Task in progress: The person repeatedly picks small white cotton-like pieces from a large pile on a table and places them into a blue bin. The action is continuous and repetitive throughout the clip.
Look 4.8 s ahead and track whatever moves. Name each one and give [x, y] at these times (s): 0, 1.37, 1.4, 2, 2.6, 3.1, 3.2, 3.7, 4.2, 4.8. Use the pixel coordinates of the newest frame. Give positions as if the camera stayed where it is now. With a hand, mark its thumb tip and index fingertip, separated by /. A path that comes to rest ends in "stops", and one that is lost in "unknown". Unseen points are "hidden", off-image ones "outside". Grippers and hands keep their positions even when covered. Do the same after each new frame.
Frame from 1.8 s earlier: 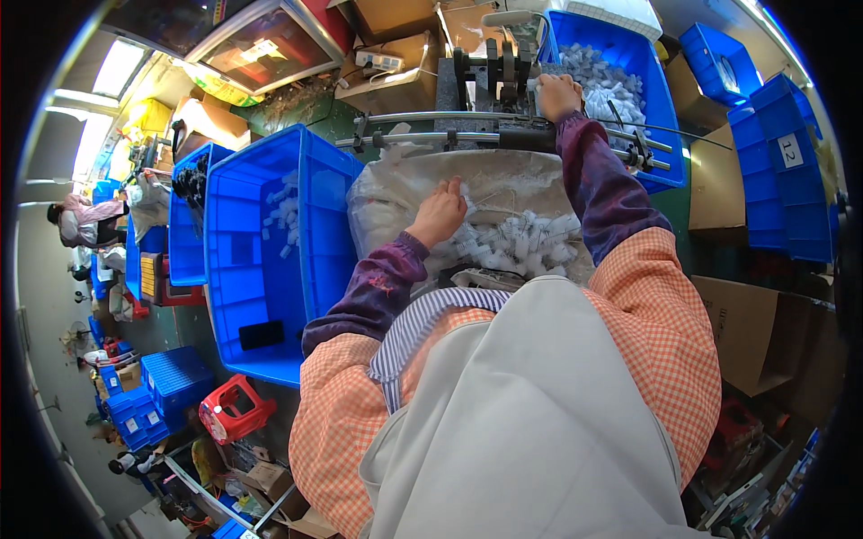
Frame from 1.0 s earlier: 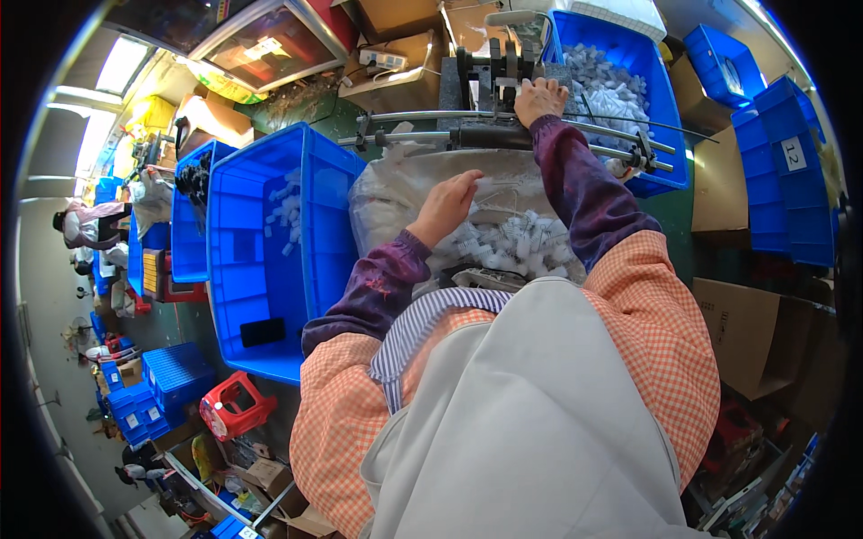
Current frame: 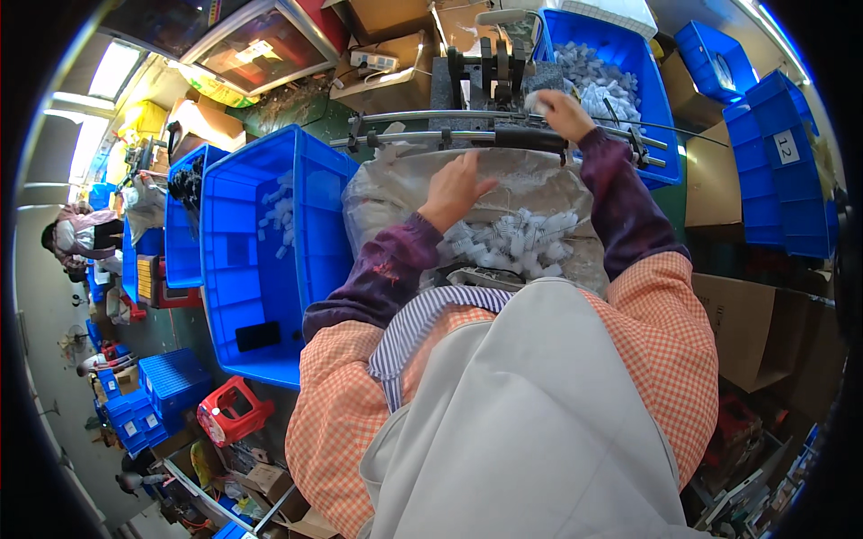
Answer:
small white plastic tube: [534, 102] [506, 82] [501, 82] hidden hidden hidden hidden hidden hidden hidden
small white plastic tube: hidden hidden hidden [463, 167] [529, 101] [531, 86] stops
metal sliding jig: [542, 98] [506, 97] [502, 96] [538, 100] [541, 101] [535, 102] stops
left hand: [487, 182]/[477, 162] [457, 189]/[464, 175] [457, 188]/[464, 175] [467, 164]/[468, 158] [478, 174]/[464, 158] [453, 207]/[450, 196] [453, 207]/[450, 197] [454, 197]/[449, 191] [457, 196]/[449, 191] [459, 189]/[451, 184]
right hand: [539, 106]/[533, 100] [521, 92]/[528, 88] [518, 90]/[523, 87] [560, 86]/[563, 84] [531, 106]/[525, 102] [540, 89]/[538, 84] [538, 88]/[537, 84] [538, 87]/[538, 83] [537, 86]/[537, 83] [541, 95]/[547, 90]

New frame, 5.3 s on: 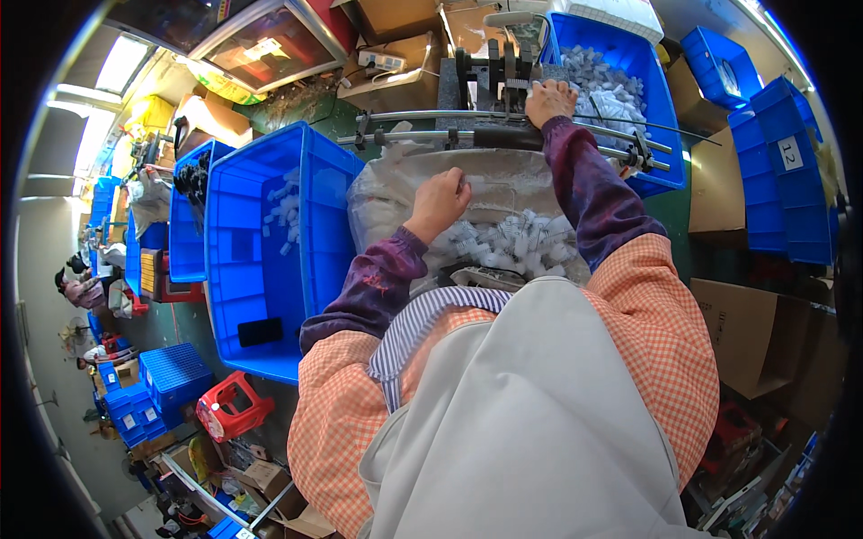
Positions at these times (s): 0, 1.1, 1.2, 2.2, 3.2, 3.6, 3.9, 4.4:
small white plastic tube: [467, 181] [538, 86] [538, 87] [537, 85] [537, 84] [540, 86] [506, 82] hidden
small white plastic tube: hidden hidden hidden [451, 184] [452, 194] [452, 188] [455, 178] [467, 178]
metal sliding jig: [516, 100] [542, 103] [542, 103] [541, 103] [543, 103] [541, 103] [506, 98] [545, 102]
left hand: [468, 185]/[460, 182] [458, 227]/[448, 210] [456, 227]/[448, 213] [451, 194]/[450, 175] [452, 202]/[453, 185] [452, 194]/[453, 181] [456, 185]/[457, 172] [465, 179]/[462, 167]
right hand: [533, 94]/[537, 90] [548, 91]/[547, 88] [546, 90]/[545, 87] [544, 86]/[544, 83] [542, 86]/[545, 81] [546, 97]/[555, 92] [521, 92]/[526, 89] [564, 90]/[563, 88]

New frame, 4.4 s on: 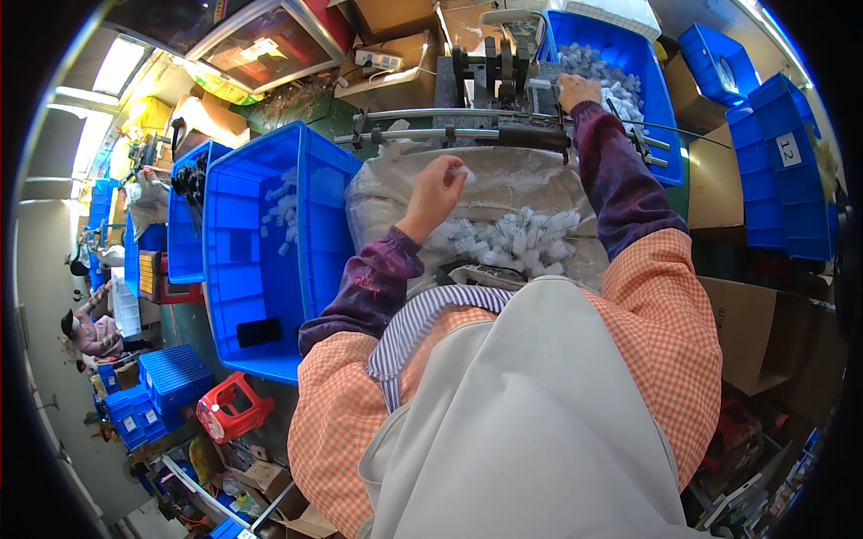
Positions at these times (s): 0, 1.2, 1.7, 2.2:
small white plastic tube: [465, 175] [535, 84] stops
left hand: [464, 176]/[461, 165] [448, 220]/[448, 211] [452, 196]/[452, 190] [441, 194]/[454, 188]
right hand: [563, 88]/[562, 86] [543, 86]/[542, 83] [540, 84]/[539, 79] [542, 93]/[550, 88]

